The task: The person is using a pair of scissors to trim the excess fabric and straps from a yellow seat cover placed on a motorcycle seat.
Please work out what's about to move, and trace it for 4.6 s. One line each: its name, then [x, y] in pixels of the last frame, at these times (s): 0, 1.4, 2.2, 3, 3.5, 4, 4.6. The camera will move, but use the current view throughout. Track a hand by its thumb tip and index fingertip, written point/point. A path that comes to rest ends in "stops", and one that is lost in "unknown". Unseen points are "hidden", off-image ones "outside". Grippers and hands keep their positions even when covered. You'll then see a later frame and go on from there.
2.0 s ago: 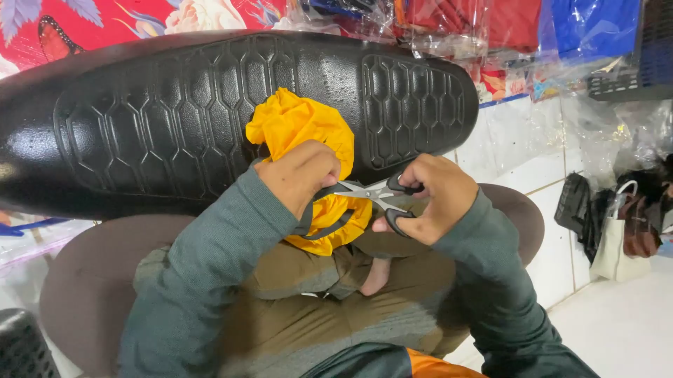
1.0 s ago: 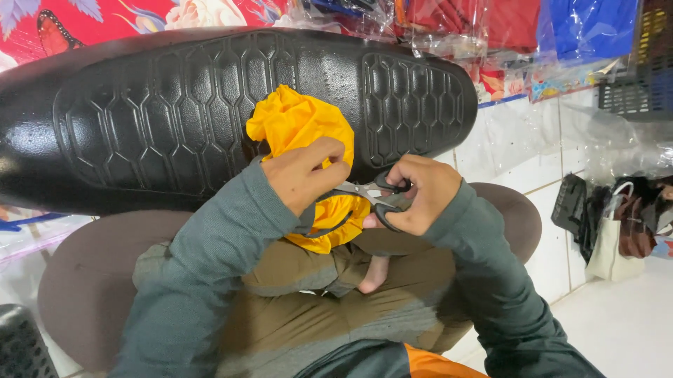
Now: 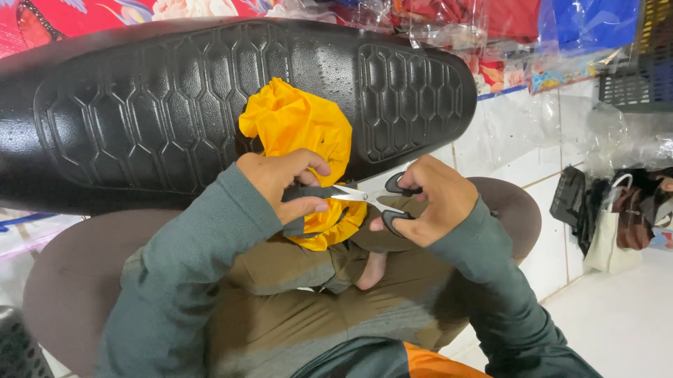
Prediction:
left hand: [316, 207]/[318, 173] [321, 210]/[330, 151] [322, 199]/[325, 144] [327, 193]/[322, 129] [323, 206]/[332, 142] [321, 206]/[333, 145] [319, 211]/[335, 152]
right hand: [379, 224]/[408, 193] [381, 218]/[407, 194] [373, 211]/[403, 190] [375, 211]/[414, 190] [398, 209]/[411, 189] [399, 203]/[414, 180] [411, 193]/[416, 176]

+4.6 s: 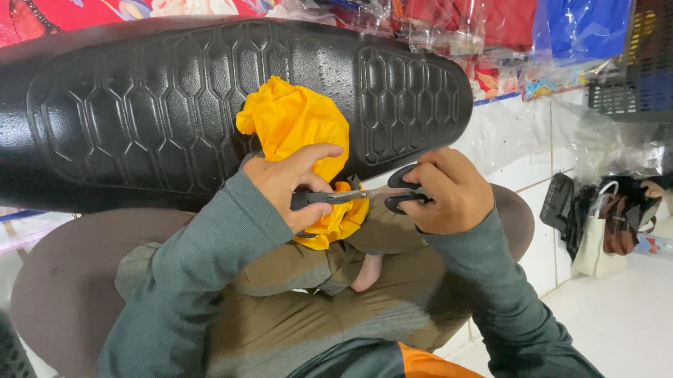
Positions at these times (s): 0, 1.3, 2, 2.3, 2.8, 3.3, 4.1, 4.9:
black-handled scissors: [375, 194] [396, 184] [371, 174] [377, 167] [386, 168] [390, 166] [391, 219] [407, 194]
left hand: [318, 211]/[335, 151] [319, 212]/[335, 159] [322, 198]/[324, 194] [324, 182]/[322, 181] [337, 205]/[335, 181] [336, 212]/[343, 174] [329, 193]/[328, 152] [332, 182]/[329, 151]
right hand: [409, 194]/[415, 177] [398, 202]/[421, 174] [358, 203]/[379, 168] [361, 199]/[380, 159] [359, 191]/[378, 156] [364, 185]/[382, 152] [357, 213]/[397, 191] [385, 200]/[420, 178]

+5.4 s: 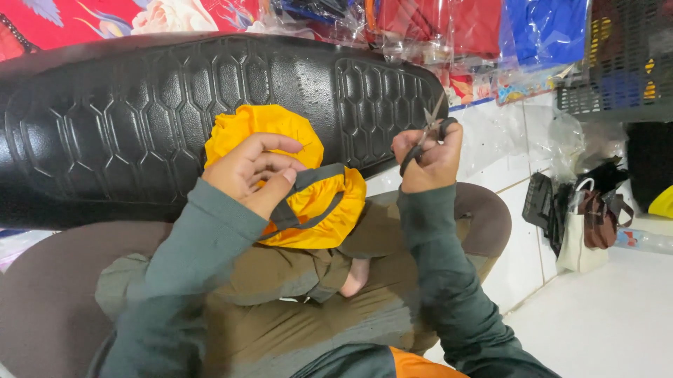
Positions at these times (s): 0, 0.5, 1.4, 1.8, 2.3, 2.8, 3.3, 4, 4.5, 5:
black-handled scissors: [430, 130] [359, 164] [366, 159] [376, 167] [385, 212] [431, 176] [405, 224] [417, 239] [423, 239] [435, 242]
yellow seat cover with grey straps: [286, 173] [289, 173] [294, 200] [298, 206] [319, 250] [306, 230] [290, 214] [307, 227] stops
left hand: [288, 179]/[295, 151] [260, 162]/[278, 133] [325, 184]/[332, 181] [285, 163]/[292, 175] [335, 228]/[338, 238] [300, 267]/[297, 245] [230, 291]/[229, 271] [213, 324]/[198, 307] [211, 320]/[193, 319] [220, 315]/[199, 319]
right hand: [402, 144]/[431, 129] [343, 184]/[354, 145] [345, 182]/[345, 157] [353, 189]/[359, 163] [376, 244]/[387, 199] [412, 197]/[441, 178] [397, 241]/[425, 225] [405, 233]/[431, 232] [411, 230]/[432, 234] [418, 230]/[443, 236]

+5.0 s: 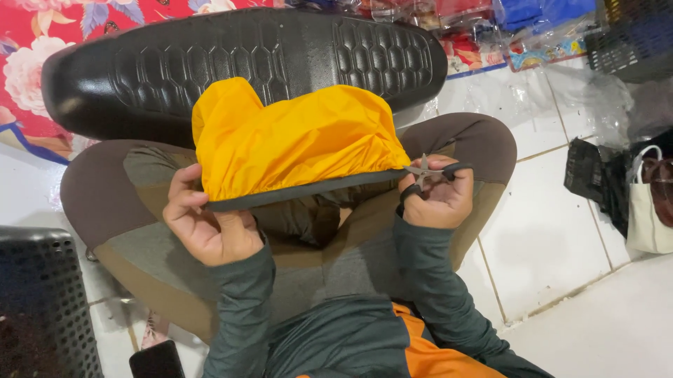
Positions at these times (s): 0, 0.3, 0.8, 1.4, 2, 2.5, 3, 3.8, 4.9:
black-handled scissors: [426, 174] [445, 165] [442, 158] [433, 165] [368, 202] [379, 159] [390, 217] [417, 193] [379, 191]
yellow seat cover with grey straps: [297, 142] [324, 130] [328, 138] [322, 143] [307, 168] [314, 179] [315, 176] [312, 179] [310, 181]
left hand: [217, 190]/[205, 199] [255, 139]/[241, 125] [301, 183]/[256, 172] [328, 178]/[319, 176] [325, 207]/[296, 186] [316, 211]/[307, 192] [331, 215]/[313, 199] [327, 218]/[308, 199] [341, 221]/[341, 198]
right hand: [409, 165]/[432, 167] [422, 161]/[451, 154] [416, 165]/[450, 155] [401, 178]/[431, 164] [342, 207]/[372, 184] [353, 171]/[383, 154] [343, 220]/[351, 206] [373, 202]/[377, 203] [350, 196]/[356, 193]

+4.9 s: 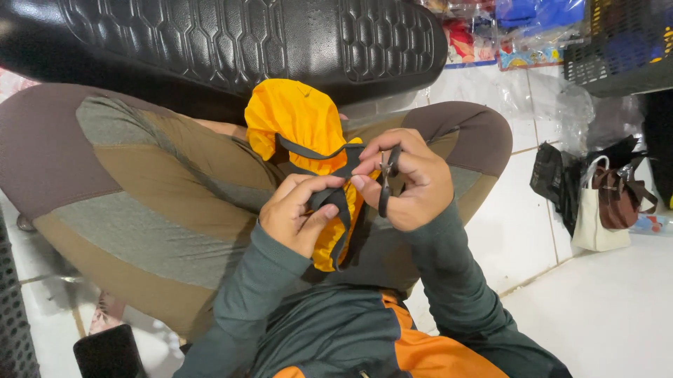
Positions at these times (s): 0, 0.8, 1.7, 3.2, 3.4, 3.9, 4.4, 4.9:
black-handled scissors: [386, 174] [407, 195] [371, 213] [369, 209] [369, 206] [369, 201] [366, 200] [362, 200]
left hand: [337, 204]/[339, 179] [324, 192]/[320, 174] [326, 195]/[300, 168] [332, 200]/[297, 172] [331, 199]/[296, 172] [339, 204]/[300, 172] [339, 203]/[296, 170] [334, 203]/[291, 170]
right hand: [354, 177]/[361, 175] [389, 222]/[412, 194] [346, 241]/[393, 213] [343, 229]/[394, 209] [343, 229]/[393, 209] [349, 220]/[399, 202] [362, 204]/[394, 196] [348, 234]/[392, 196]

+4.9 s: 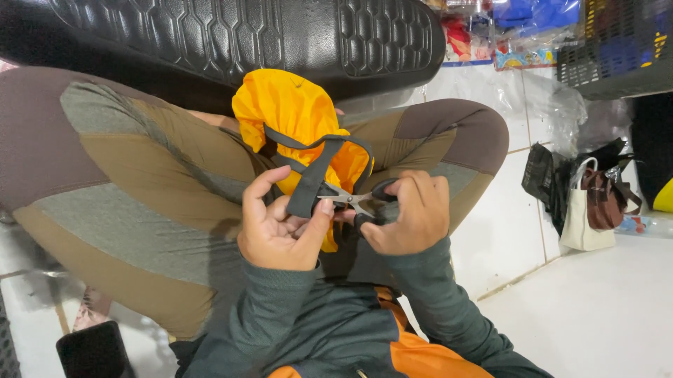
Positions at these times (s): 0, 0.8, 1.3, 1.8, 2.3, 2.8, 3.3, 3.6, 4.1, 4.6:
left hand: [330, 203]/[286, 169] [325, 200]/[284, 171] [321, 199]/[284, 173] [314, 192]/[284, 166] [318, 197]/[285, 169] [323, 201]/[288, 172] [320, 196]/[303, 169] [321, 201]/[298, 173] [327, 199]/[295, 168] [323, 197]/[293, 162]
right hand: [344, 235]/[388, 197] [355, 208]/[378, 203] [360, 207]/[381, 207] [343, 220]/[393, 202] [341, 226]/[390, 209] [337, 225]/[388, 210] [340, 213]/[395, 201] [344, 212]/[394, 208] [353, 206]/[393, 209] [353, 202]/[384, 206]

